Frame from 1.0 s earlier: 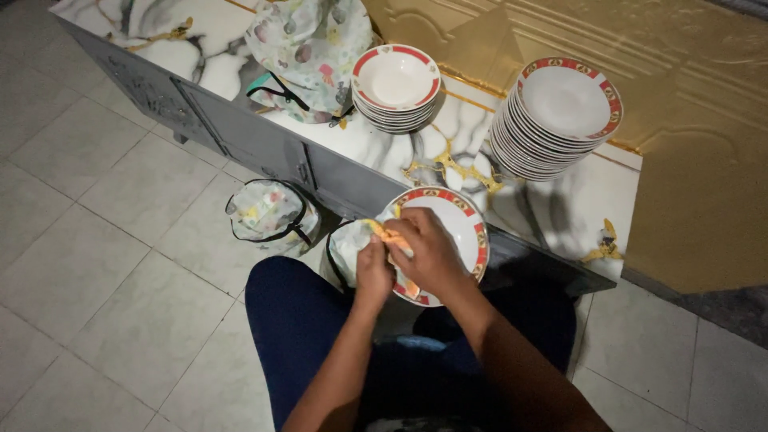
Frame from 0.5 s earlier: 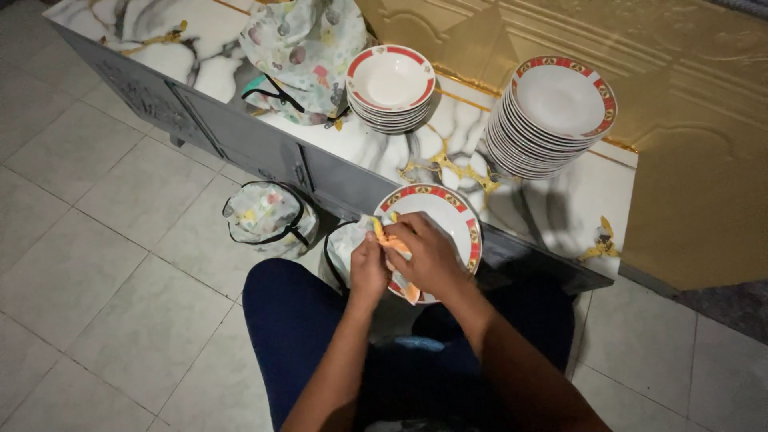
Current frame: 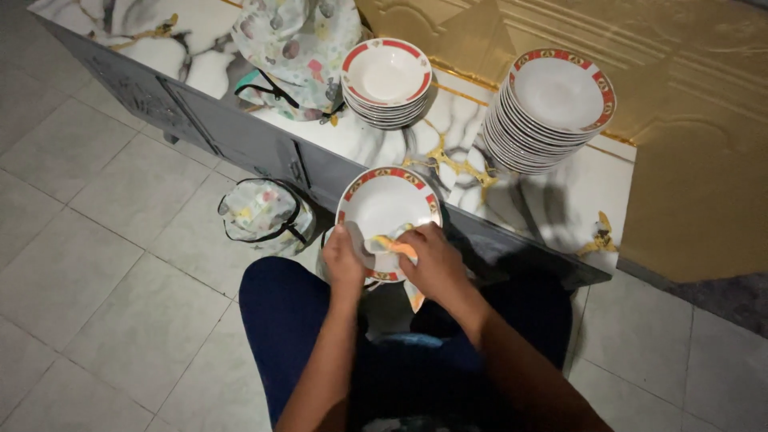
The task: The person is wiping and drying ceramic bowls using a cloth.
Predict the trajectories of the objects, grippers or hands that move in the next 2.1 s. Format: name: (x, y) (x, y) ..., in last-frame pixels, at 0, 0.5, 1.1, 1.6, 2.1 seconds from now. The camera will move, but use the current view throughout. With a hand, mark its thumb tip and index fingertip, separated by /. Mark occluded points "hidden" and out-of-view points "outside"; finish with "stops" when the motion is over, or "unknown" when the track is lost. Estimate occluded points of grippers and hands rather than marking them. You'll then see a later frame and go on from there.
white ceramic bowl with red patterned rim: (389, 224) (406, 225) (404, 228) (411, 231) (416, 238)
left hand: (340, 228)/(356, 221) (347, 228)/(373, 234) (348, 227)/(376, 237) (341, 229)/(374, 231) (359, 229)/(380, 243)
right hand: (400, 257)/(397, 240) (386, 260)/(384, 239) (400, 263)/(391, 245) (383, 264)/(378, 244) (382, 262)/(378, 243)

